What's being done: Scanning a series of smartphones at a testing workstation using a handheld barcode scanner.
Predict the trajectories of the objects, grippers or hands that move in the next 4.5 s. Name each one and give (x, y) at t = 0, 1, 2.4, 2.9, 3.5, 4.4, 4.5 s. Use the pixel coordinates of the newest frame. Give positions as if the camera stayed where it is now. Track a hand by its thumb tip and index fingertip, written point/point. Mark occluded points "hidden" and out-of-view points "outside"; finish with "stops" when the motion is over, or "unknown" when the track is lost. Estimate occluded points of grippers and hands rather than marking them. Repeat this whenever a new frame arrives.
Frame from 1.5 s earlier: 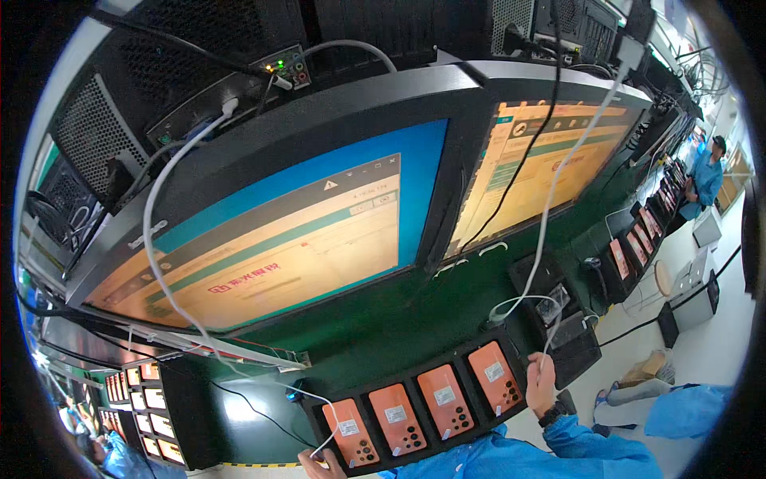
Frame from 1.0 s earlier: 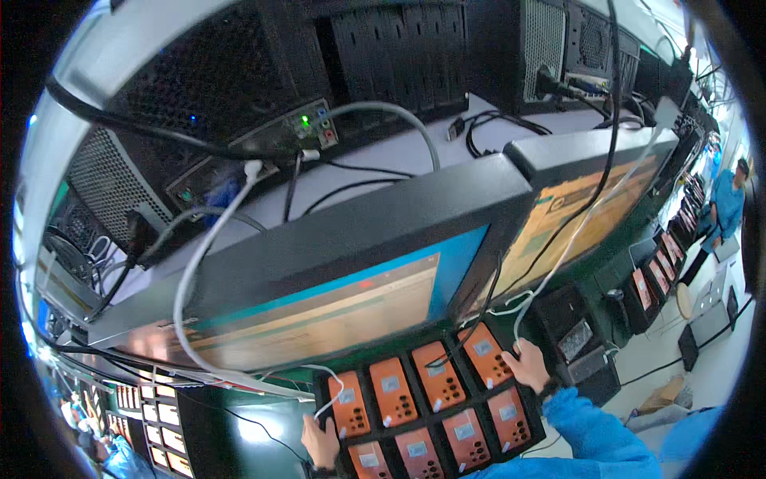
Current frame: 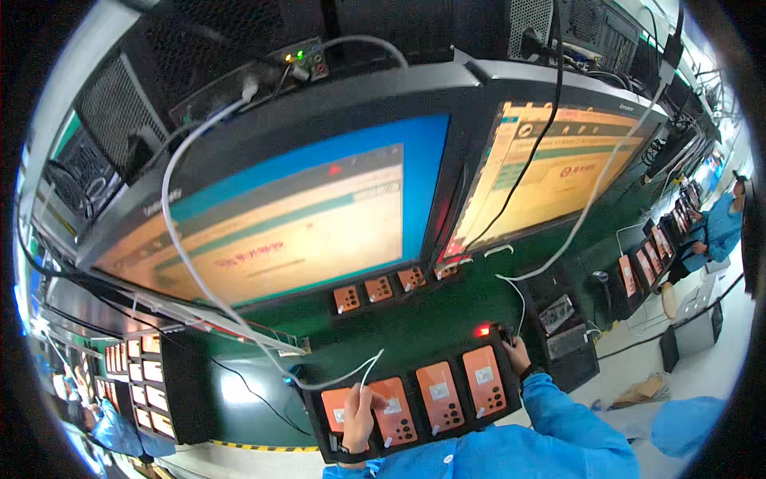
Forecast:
white USB cable: (221, 307) (244, 302) (242, 300) (254, 312) (264, 307) (277, 308) (279, 308)
white USB cable: (572, 234) (572, 234) (442, 244) (514, 240) (484, 261) (506, 258) (508, 259)
black barcode scanner: (506, 336) (513, 395) (509, 344) stops
orange smartphone: (483, 381) (483, 381) (485, 379) (499, 392) (499, 398) stops
left hand: (362, 387)/(378, 398) (436, 401)/(435, 400) (466, 361)/(456, 363) (485, 382)/(478, 372) (490, 392)/(483, 386) (492, 396)/(485, 391) (492, 396)/(485, 391)
right hand: (499, 343)/(502, 339) (510, 408)/(511, 395) (520, 316)/(506, 323) (496, 371)/(490, 366) (505, 384)/(499, 377) (506, 389)/(501, 384) (506, 390)/(500, 385)

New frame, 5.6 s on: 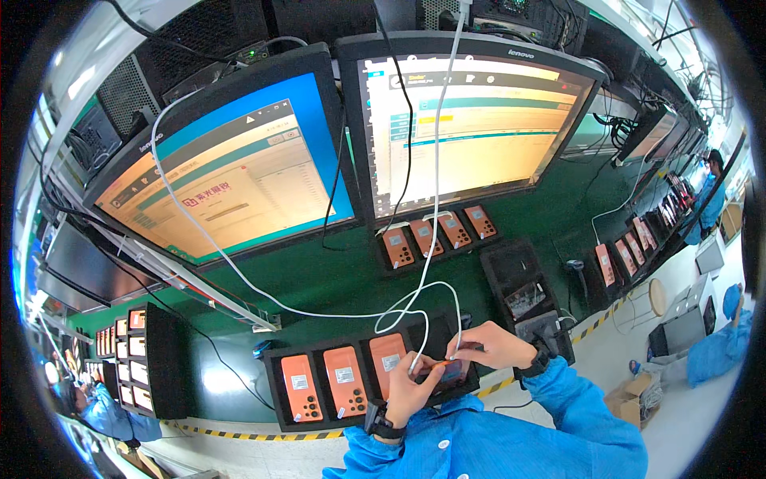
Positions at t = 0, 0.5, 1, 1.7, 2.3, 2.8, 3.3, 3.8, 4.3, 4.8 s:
white USB cable: (237, 272) (239, 255) (245, 269) (282, 256) (258, 255) (270, 254) (262, 244) (259, 241) (260, 243) (267, 247)
white USB cable: (434, 228) (432, 204) (407, 231) stops
orange smartphone: (449, 372) (444, 360) (432, 340) stops
black and blue barcode scanner: (262, 351) (262, 351) (262, 351) (262, 351) (257, 359) (292, 407) (276, 397) (278, 366) (266, 365) (266, 365)
left hand: (441, 368)/(434, 365) (402, 352)/(408, 357) (377, 386)/(381, 388) (252, 378)/(254, 375) (272, 376)/(269, 367) (305, 432)/(303, 424) (289, 420)/(284, 413) (284, 378)/(274, 370) (307, 388)/(293, 372) (307, 365)/(301, 354)
right hand: (457, 358)/(451, 354) (442, 329)/(438, 328) (363, 381)/(354, 377) (347, 369)/(349, 390) (323, 381)/(326, 386) (322, 377)/(324, 374) (324, 379)/(331, 380) stops

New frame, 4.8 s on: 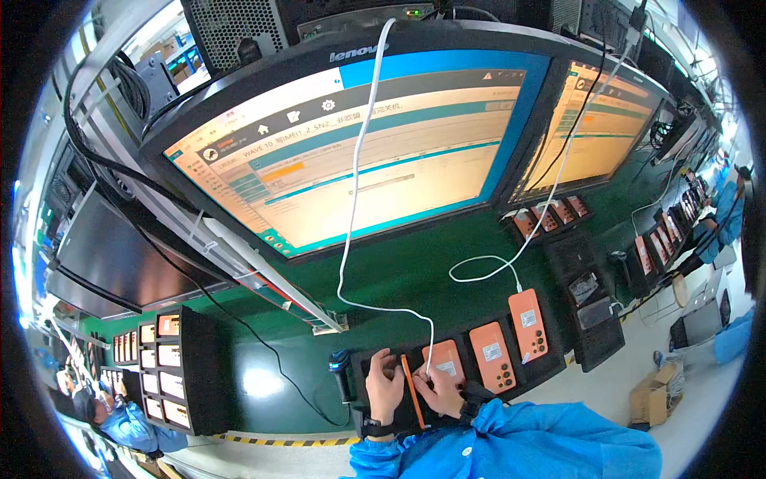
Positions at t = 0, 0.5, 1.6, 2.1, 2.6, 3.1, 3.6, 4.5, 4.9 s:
white USB cable: (348, 239) (352, 234) (367, 242) (358, 243) (347, 233) (282, 220) (282, 220) hidden hidden
orange smartphone: (412, 390) (394, 395) (409, 403) (411, 405) (416, 400) (398, 373) (409, 362) hidden hidden
left hand: (397, 366)/(389, 355) (378, 375)/(380, 366) (422, 396)/(412, 392) (426, 396)/(416, 394) (425, 396)/(416, 394) (390, 370)/(381, 358) (516, 400)/(518, 403) (648, 347)/(647, 352) (650, 306)/(652, 310)
right hand: (414, 382)/(426, 381) (426, 367)/(422, 377) (424, 388)/(423, 383) (427, 398)/(427, 390) (428, 399)/(428, 391) (524, 374)/(523, 366) (515, 469)/(512, 471) (602, 422)/(597, 422) (613, 419)/(609, 422)

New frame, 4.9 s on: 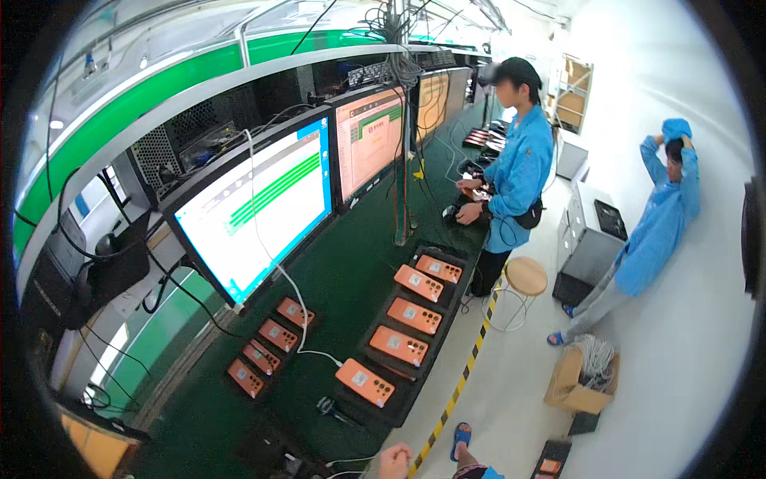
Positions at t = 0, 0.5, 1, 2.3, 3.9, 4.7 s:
black barcode scanner with gray head: (421, 253) (421, 253) (421, 253) (421, 253) (421, 253) (430, 281)
left hand: (401, 450)/(408, 452) (409, 397)/(398, 393) (413, 374)/(401, 376) (400, 394)/(391, 398) (401, 375)/(398, 373) (413, 345)/(410, 343)
right hand: outside (482, 328)/(480, 328) (419, 269)/(418, 264) (405, 292)/(400, 292) (375, 261)/(378, 261) (439, 291)/(443, 295)

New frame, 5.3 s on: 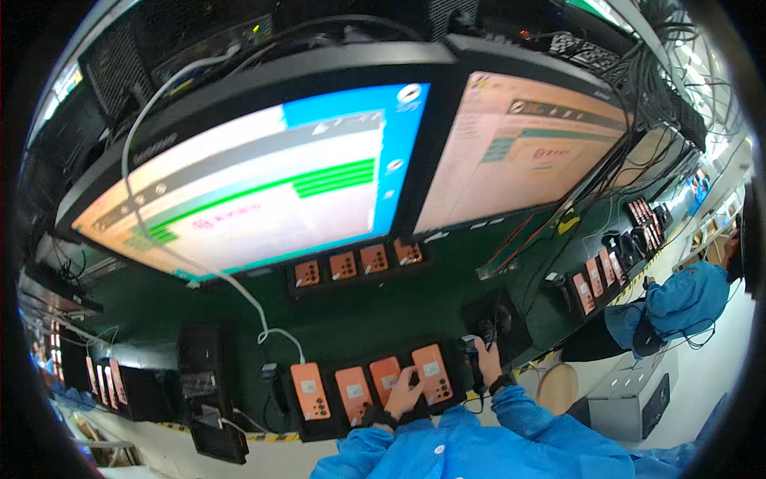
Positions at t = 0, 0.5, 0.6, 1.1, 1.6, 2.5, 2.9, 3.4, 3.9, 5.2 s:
black barcode scanner with gray head: (473, 357) (453, 341) (454, 341) (457, 348) (457, 372) (453, 345) stops
orange smartphone: (432, 374) (436, 376) (434, 376) (425, 365) (430, 362) (430, 381) (440, 382) (435, 375) (425, 359) (425, 359)
black USB cable: hidden hidden hidden hidden hidden (459, 306) (445, 307) (436, 304) (421, 300) (421, 300)
white USB cable: (191, 263) (191, 263) (191, 263) (191, 263) (191, 263) (191, 263) (191, 263) (191, 263) (191, 263) (242, 280)
left hand: (424, 382)/(415, 367) (426, 367)/(412, 361) (432, 368)/(421, 358) (416, 359)/(412, 347) (419, 356)/(411, 349) (419, 379)/(418, 366) (429, 384)/(431, 373) (415, 382)/(413, 367) (312, 391)/(293, 383) (322, 401)/(313, 393)
right hand: (477, 340)/(478, 348) (469, 334)/(457, 342) (464, 339)/(453, 346) (451, 345)/(456, 346) (464, 373)/(462, 368) (462, 340)/(454, 343) (445, 368)/(444, 364) (438, 357)/(438, 353) (377, 356)/(378, 342) (372, 370)/(374, 373)

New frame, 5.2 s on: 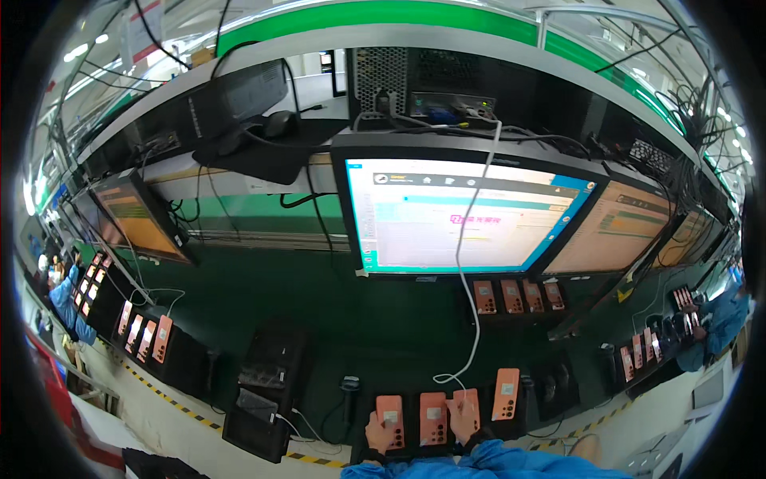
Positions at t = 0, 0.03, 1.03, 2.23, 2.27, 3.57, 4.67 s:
white USB cable: (460, 266) (459, 264) (465, 269) (459, 273) (456, 274) (443, 285) (449, 296)
black barcode scanner with gray head: (349, 394) (349, 394) (399, 423) (417, 431) (415, 430) (343, 392) (343, 392)
left hand: (391, 420)/(383, 412) (390, 421)/(381, 413) (403, 440)/(396, 432) (419, 450)/(411, 444) (418, 450)/(410, 443) (436, 423)/(433, 414) (420, 431)/(412, 422)
right hand: (451, 399)/(449, 403) (450, 403)/(450, 407) (445, 409)/(441, 407) (443, 417)/(439, 418) (442, 417)/(439, 418) (449, 403)/(441, 407) (444, 399)/(445, 392)

